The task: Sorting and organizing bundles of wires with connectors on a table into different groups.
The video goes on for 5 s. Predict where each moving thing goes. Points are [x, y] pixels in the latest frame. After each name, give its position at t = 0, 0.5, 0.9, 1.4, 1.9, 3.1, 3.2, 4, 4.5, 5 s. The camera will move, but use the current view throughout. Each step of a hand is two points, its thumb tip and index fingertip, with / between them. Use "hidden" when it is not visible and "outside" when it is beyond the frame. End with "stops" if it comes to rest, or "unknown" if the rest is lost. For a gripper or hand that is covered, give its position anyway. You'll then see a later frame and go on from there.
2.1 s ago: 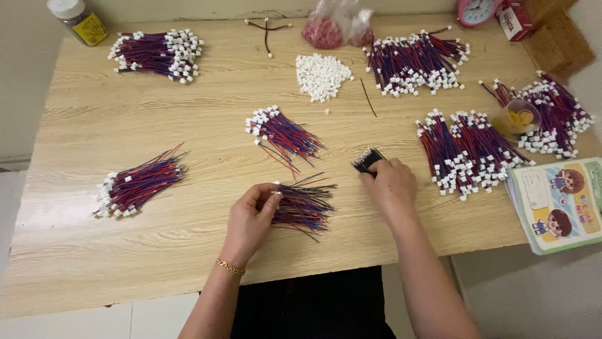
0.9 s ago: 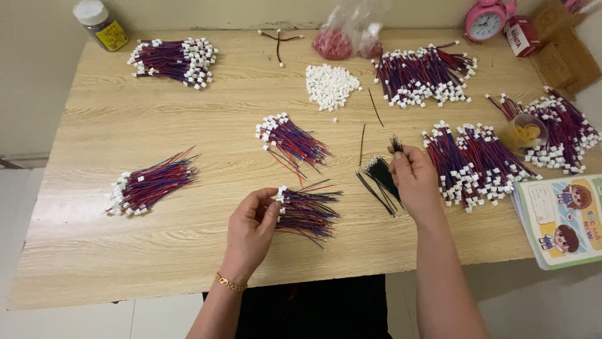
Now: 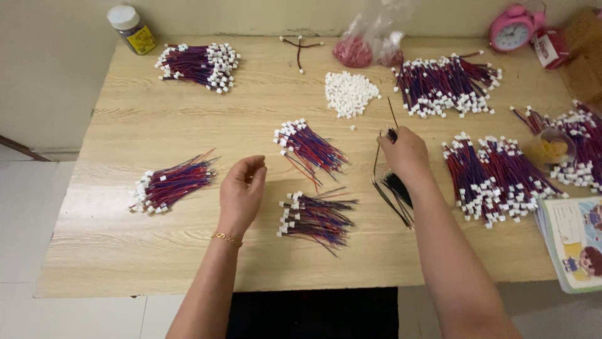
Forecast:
small bunch of black wires: [393, 138] [387, 126] [360, 157] [342, 188] [331, 206] [329, 206] [329, 204] [305, 179] [321, 154] [323, 197]
single black wire: [376, 155] [374, 135] [337, 164] hidden hidden hidden hidden hidden hidden hidden
colored wires with white connector: [300, 167] [299, 166] [293, 162] [274, 183] [298, 202] [309, 204] [308, 203] [303, 178] [332, 192] hidden
colored wires with white connector: hidden hidden hidden hidden hidden hidden hidden hidden [289, 139] [280, 155]
left hand: [264, 170]/[262, 158] [285, 155]/[284, 148] [280, 162]/[276, 157] [261, 180]/[264, 173] [291, 199]/[294, 190] [304, 201]/[308, 194] [300, 201]/[305, 195] [275, 139]/[279, 122] [274, 138]/[274, 124] [263, 161]/[265, 152]
right hand: [382, 139]/[393, 142] [377, 127]/[386, 134] [351, 156]/[346, 153] [324, 187]/[321, 183] [308, 204]/[313, 198] [312, 204]/[317, 198] [313, 202]/[314, 198] [300, 182]/[306, 183] [317, 168]/[315, 159] [301, 218]/[320, 193]

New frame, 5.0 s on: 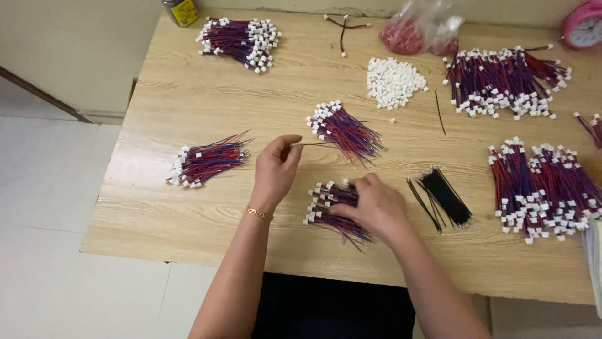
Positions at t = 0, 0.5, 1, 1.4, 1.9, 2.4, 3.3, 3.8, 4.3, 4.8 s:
small bunch of black wires: [354, 190] [344, 176] [355, 190] [361, 190] [357, 190] [357, 194] [352, 188] [353, 172] [384, 151] [380, 162]
colored wires with white connector: [315, 144] [308, 159] [338, 187] [339, 190] [336, 191] [337, 193] [335, 189] [338, 187] hidden hidden
left hand: [297, 148]/[300, 140] [297, 162]/[297, 153] [330, 184]/[331, 176] [330, 186]/[333, 184] [322, 186]/[327, 178] [323, 189]/[330, 182] [328, 186]/[332, 180] [326, 184]/[329, 180] [319, 134]/[314, 127] [309, 133]/[310, 127]
right hand: [330, 210]/[350, 186] [336, 180]/[334, 174] [339, 189]/[336, 190] [343, 190]/[343, 190] [341, 193]/[344, 190] [339, 193]/[343, 192] [339, 190]/[340, 185] [347, 178]/[350, 186] [383, 149]/[376, 154] [367, 157]/[365, 163]

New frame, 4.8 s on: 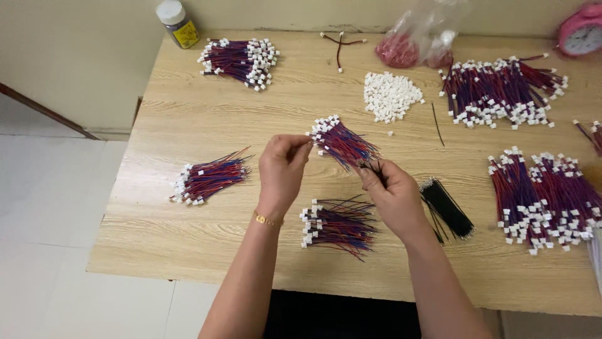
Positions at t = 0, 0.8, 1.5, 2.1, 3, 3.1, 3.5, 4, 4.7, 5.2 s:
small bunch of black wires: [377, 173] [366, 201] [363, 206] [361, 202] [400, 168] [391, 171] [382, 177] [368, 195] [368, 202] [365, 208]
colored wires with white connector: [325, 146] [343, 194] [341, 198] [341, 199] [339, 199] [339, 199] hidden hidden hidden hidden
colored wires with white connector: hidden hidden hidden hidden hidden [331, 159] [340, 155] [347, 191] [343, 201] [341, 205]
left hand: [307, 146]/[308, 140] [335, 192]/[337, 190] [330, 196]/[333, 187] [332, 197]/[335, 189] [319, 172]/[315, 164] [323, 163]/[320, 153] [329, 155]/[326, 146] [342, 192]/[341, 185] [328, 196]/[335, 190] [329, 199]/[335, 193]
right hand: [364, 169]/[363, 175] [347, 202]/[347, 198] [348, 206]/[351, 200] [349, 203]/[352, 201] [398, 169]/[390, 173] [388, 171]/[382, 176] [370, 173]/[369, 175] [352, 191]/[349, 191] [351, 204]/[352, 201] [352, 208]/[354, 204]

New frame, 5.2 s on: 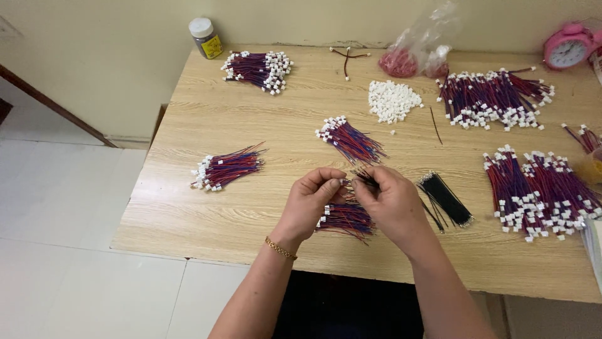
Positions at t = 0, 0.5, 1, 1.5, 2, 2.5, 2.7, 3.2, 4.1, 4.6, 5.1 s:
small bunch of black wires: [369, 183] [368, 182] [362, 184] [406, 161] [390, 167] [387, 163] [377, 164] [366, 186] stops
colored wires with white connector: hidden hidden hidden hidden [337, 134] [331, 126] [329, 130] [347, 183] [346, 188] stops
left hand: [337, 181]/[342, 176] [337, 183]/[342, 177] [342, 186]/[345, 180] [327, 149]/[327, 139] [329, 132]/[329, 126] [319, 119]/[317, 111] [314, 127]/[317, 122] [340, 180]/[341, 179] [333, 185]/[340, 181] stops
right hand: [357, 182]/[359, 181] [353, 182]/[359, 183] [351, 183]/[353, 184] [407, 163]/[399, 168] [383, 164]/[379, 169] [377, 163]/[376, 160] [365, 164]/[364, 161] [355, 186]/[353, 183] [358, 190]/[355, 191] [357, 190]/[355, 191] [351, 189]/[354, 192]

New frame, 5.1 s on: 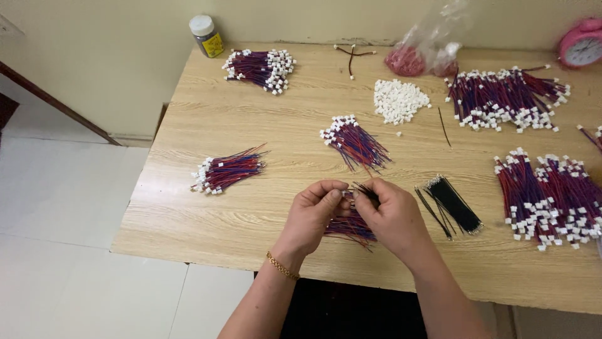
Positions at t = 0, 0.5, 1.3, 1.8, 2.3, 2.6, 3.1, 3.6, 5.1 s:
small bunch of black wires: [369, 194] [361, 189] [354, 186] [401, 163] [402, 176] [400, 169] [383, 192] [375, 194] [370, 197]
colored wires with white connector: hidden hidden hidden hidden [359, 140] [358, 134] [363, 181] [353, 191] [351, 194]
left hand: [337, 192]/[344, 187] [337, 191]/[342, 188] [337, 189]/[341, 185] [337, 141]/[339, 135] [356, 128]/[354, 128] [348, 127]/[351, 125] [355, 182]/[359, 177] [343, 192]/[349, 191] [339, 197]/[342, 191]
right hand: [355, 195]/[358, 197] [351, 191]/[354, 191] [346, 187]/[349, 189] [400, 163]/[393, 174] [394, 173]/[391, 179] [389, 167]/[385, 170] [369, 185]/[364, 186] [361, 193]/[358, 192] [357, 196]/[361, 193]

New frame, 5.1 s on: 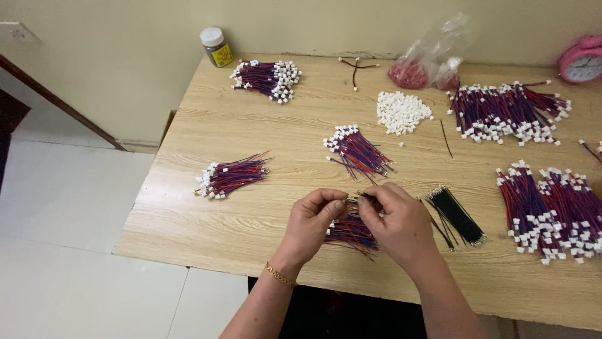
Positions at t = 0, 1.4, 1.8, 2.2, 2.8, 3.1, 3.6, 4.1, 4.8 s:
small bunch of black wires: [373, 202] [367, 206] [366, 207] [363, 210] [409, 175] [385, 186] [377, 195] [383, 210] [386, 209]
colored wires with white connector: [347, 166] [347, 166] [347, 166] [347, 166] [347, 166] [343, 165] [354, 188] [361, 205] [362, 205]
left hand: [342, 202]/[345, 197] [340, 202]/[344, 196] [337, 205]/[342, 199] [342, 209]/[346, 204] [327, 173]/[328, 166] [328, 164]/[328, 160] [342, 186]/[344, 179] [350, 200]/[353, 200] [349, 205]/[353, 206]
right hand: [359, 200]/[363, 198] [355, 204]/[357, 208] [352, 206]/[353, 210] [350, 208]/[352, 210] [403, 178]/[398, 178] [376, 186]/[373, 191] [368, 193]/[365, 193] [365, 208]/[364, 203] [371, 203]/[368, 204]

